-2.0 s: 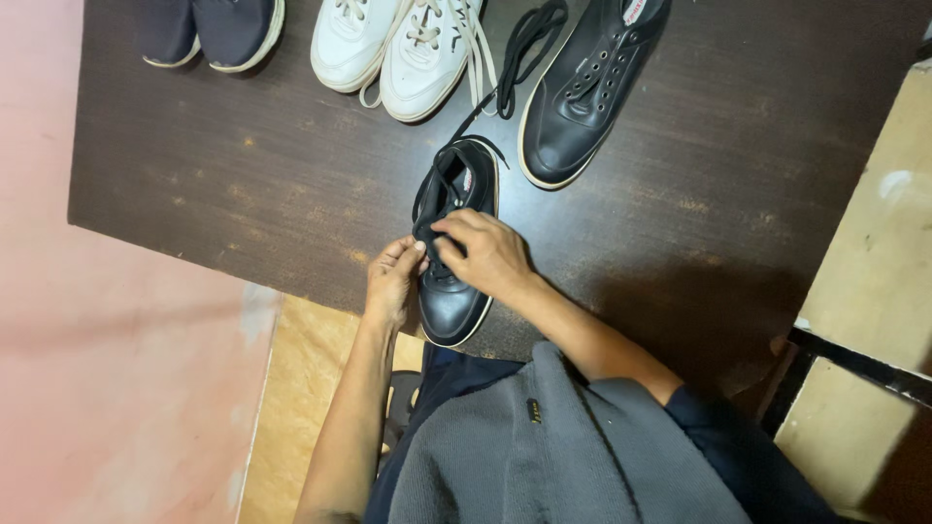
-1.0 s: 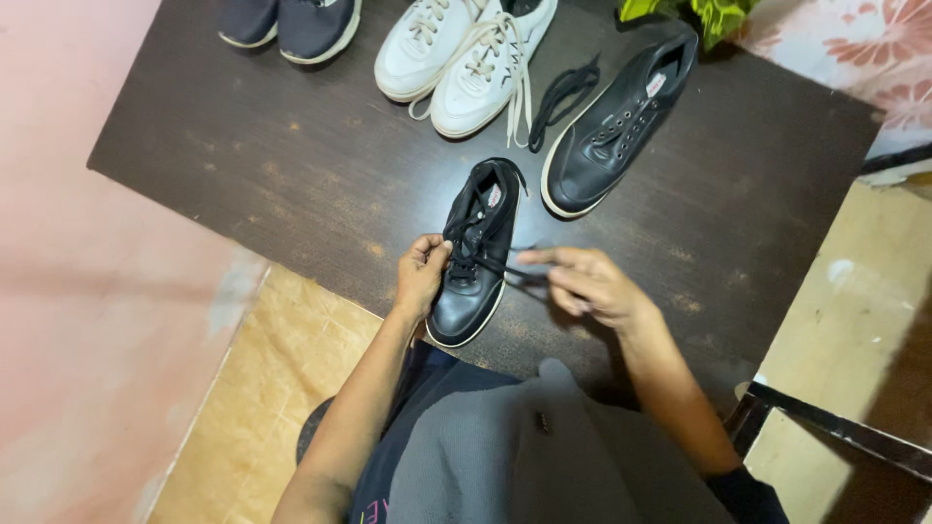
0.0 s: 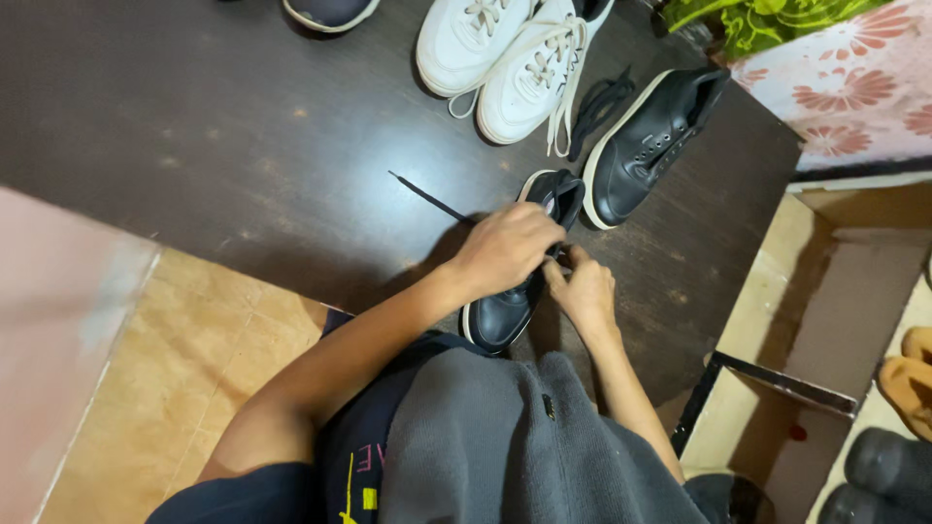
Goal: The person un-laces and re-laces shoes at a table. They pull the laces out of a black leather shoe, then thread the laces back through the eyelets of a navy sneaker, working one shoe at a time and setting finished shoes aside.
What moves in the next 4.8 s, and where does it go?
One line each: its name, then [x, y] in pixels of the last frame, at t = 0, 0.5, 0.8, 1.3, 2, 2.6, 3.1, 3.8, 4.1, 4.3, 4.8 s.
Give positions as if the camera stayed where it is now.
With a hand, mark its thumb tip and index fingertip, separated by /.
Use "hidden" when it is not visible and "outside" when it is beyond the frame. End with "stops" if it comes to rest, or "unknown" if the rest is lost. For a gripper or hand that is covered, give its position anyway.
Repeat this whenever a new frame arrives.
black leather shoe: [521, 265] [535, 276] [538, 265] [524, 257] [520, 264] [527, 263] [540, 266] [537, 262] [531, 263] [530, 261] [532, 254]
black shoelace: [460, 217] [466, 235] [472, 240] [514, 265] [500, 267] [545, 279] [563, 273] [541, 255] [544, 242] [547, 262] [553, 269]
left hand: [542, 245]/[552, 234] [534, 278]/[536, 278] [578, 267]/[548, 256] [535, 248]/[523, 240] [518, 242]/[511, 236] [521, 241]/[515, 236] [518, 254]/[531, 241] [536, 230]/[549, 224] [556, 183]/[570, 183] [621, 76]/[654, 45] [514, 252]/[495, 268]
right hand: [548, 259]/[564, 251] [571, 284]/[567, 274] [577, 273]/[572, 261] [536, 277]/[535, 270] [534, 290]/[533, 287] [599, 294]/[587, 288] [668, 261]/[667, 266] [539, 284]/[543, 279] [542, 292]/[546, 286] [542, 292]/[547, 288] [530, 298]/[532, 287]

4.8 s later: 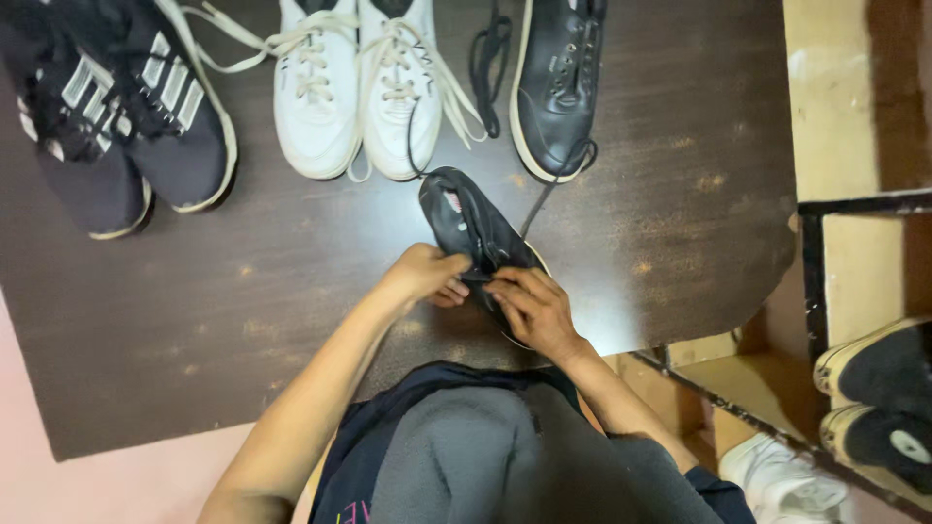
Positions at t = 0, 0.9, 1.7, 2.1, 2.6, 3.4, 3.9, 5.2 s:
black shoelace: [502, 256] [506, 272] [486, 258] [492, 261] [502, 300] [512, 263] [520, 287] [460, 275]
left hand: [466, 257]/[462, 280] [440, 301]/[446, 305] [457, 244]/[433, 247] [474, 258]/[466, 230] [484, 247]/[464, 231] [470, 261]/[467, 233] [470, 261]/[468, 234] [455, 273]/[456, 247]
right hand: [499, 295]/[491, 286] [482, 312]/[485, 306] [479, 263]/[476, 264] [510, 270]/[511, 263] [552, 335]/[529, 337] [540, 271]/[555, 255] [608, 292]/[642, 285] [474, 271]/[477, 275]

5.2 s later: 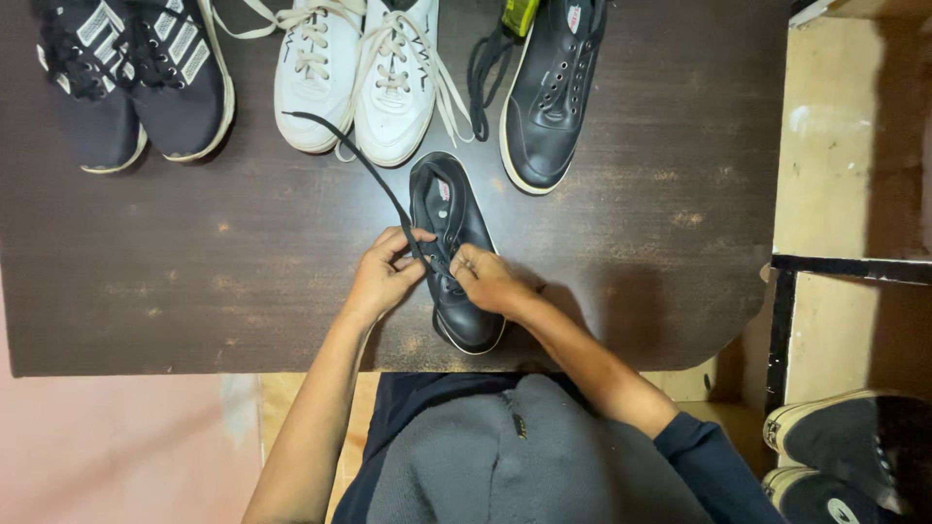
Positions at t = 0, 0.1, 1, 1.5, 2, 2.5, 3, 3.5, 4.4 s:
black shoelace: [433, 265] [433, 266] [461, 249] [467, 263] [488, 265] [439, 201] [455, 221] [465, 241] [401, 179]
left hand: [427, 262]/[432, 237] [425, 263]/[430, 239] [431, 242]/[436, 214] [438, 243]/[443, 216] [434, 244]/[446, 219] [474, 203]/[480, 207] [438, 24]/outside [455, 274]/[442, 275] [469, 203]/[458, 198]
right hand: [446, 264]/[449, 268] [446, 269]/[449, 273] [492, 233]/[493, 258] [491, 269]/[491, 273] [637, 227]/[607, 219] [446, 108]/[430, 57] [496, 247]/[491, 237] [493, 271]/[488, 264] [480, 236]/[469, 216]

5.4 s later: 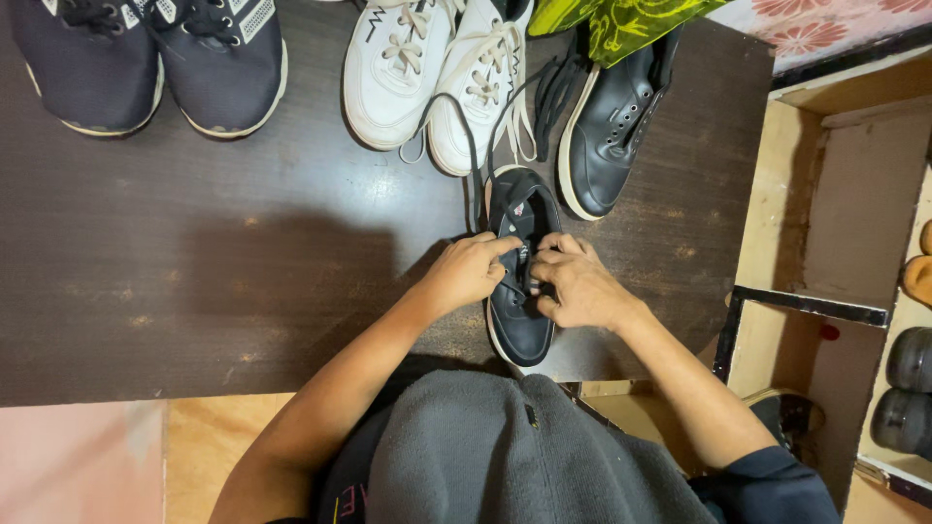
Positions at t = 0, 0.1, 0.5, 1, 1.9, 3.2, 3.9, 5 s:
black leather shoe: [520, 266] [521, 267] [522, 267] [521, 266] [528, 273] [550, 297] [539, 287] [536, 275]
black shoelace: [507, 277] [510, 277] [549, 260] [597, 270] [488, 221] [698, 396] [441, 280] [441, 280]
left hand: [496, 264]/[516, 242] [495, 262]/[512, 241] [497, 262]/[515, 242] [496, 261]/[514, 239] [528, 331]/[544, 266] [571, 308]/[557, 298] [548, 243]/[527, 192] [503, 272]/[507, 251]
right hand: [546, 305]/[536, 282] [546, 299]/[540, 286] [646, 239]/[611, 218] [720, 144]/[686, 157] [532, 297]/[538, 287] [828, 414]/[803, 405] [555, 271]/[542, 250] [549, 294]/[557, 287]

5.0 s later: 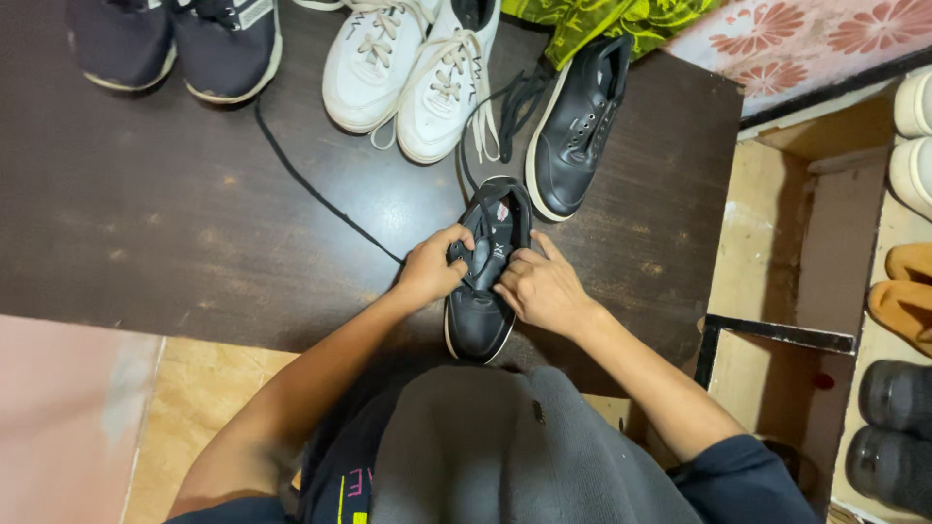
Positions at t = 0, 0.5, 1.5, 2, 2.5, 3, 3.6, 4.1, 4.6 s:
black leather shoe: [488, 269] [484, 274] [493, 283] [493, 283] [486, 278] [470, 271] [482, 249] stops
black shoelace: [398, 259] [472, 286] [558, 273] [537, 290] [598, 300] [579, 273] [570, 115] [523, 118] [589, 41]
left hand: [459, 267]/[465, 247] [479, 266]/[481, 241] [542, 246]/[556, 257] [482, 133]/[489, 3] [549, 311]/[521, 301] [637, 332]/[616, 336] [589, 145]/[567, 158] [492, 103]/[505, 126] [496, 109]/[503, 110]
right hand: [500, 290]/[510, 285] [490, 306]/[490, 295] [592, 276]/[576, 268] [556, 296]/[546, 309] [707, 327]/[673, 341] [494, 305]/[479, 279] [552, 239]/[582, 143] [554, 124]/[535, 135] [592, 37]/[578, 42]

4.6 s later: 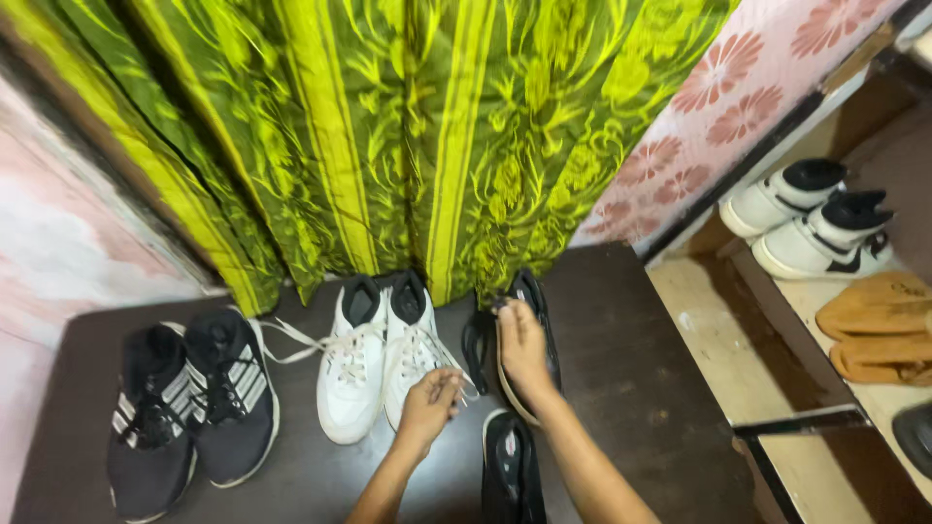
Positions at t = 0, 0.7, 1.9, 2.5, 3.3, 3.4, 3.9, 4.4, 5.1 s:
black leather shoe: [511, 475] [511, 475] [595, 435] [585, 357] [570, 336] [572, 338] stops
black shoelace: [502, 306] [487, 350] stops
left hand: [460, 375]/[467, 370] [481, 401]/[477, 376] [550, 452]/[554, 407] [547, 433]/[521, 384] [542, 431]/[502, 383] [544, 430]/[502, 382] [538, 452]/[492, 406] outside [206, 513]/[108, 512]
right hand: [504, 305]/[495, 308] [490, 364]/[500, 348] [613, 403]/[634, 361] [587, 330]/[601, 288] [568, 310]/[578, 272] [572, 317]/[583, 289] [557, 462]/[571, 422] outside/[331, 521] [284, 507]/[271, 476]

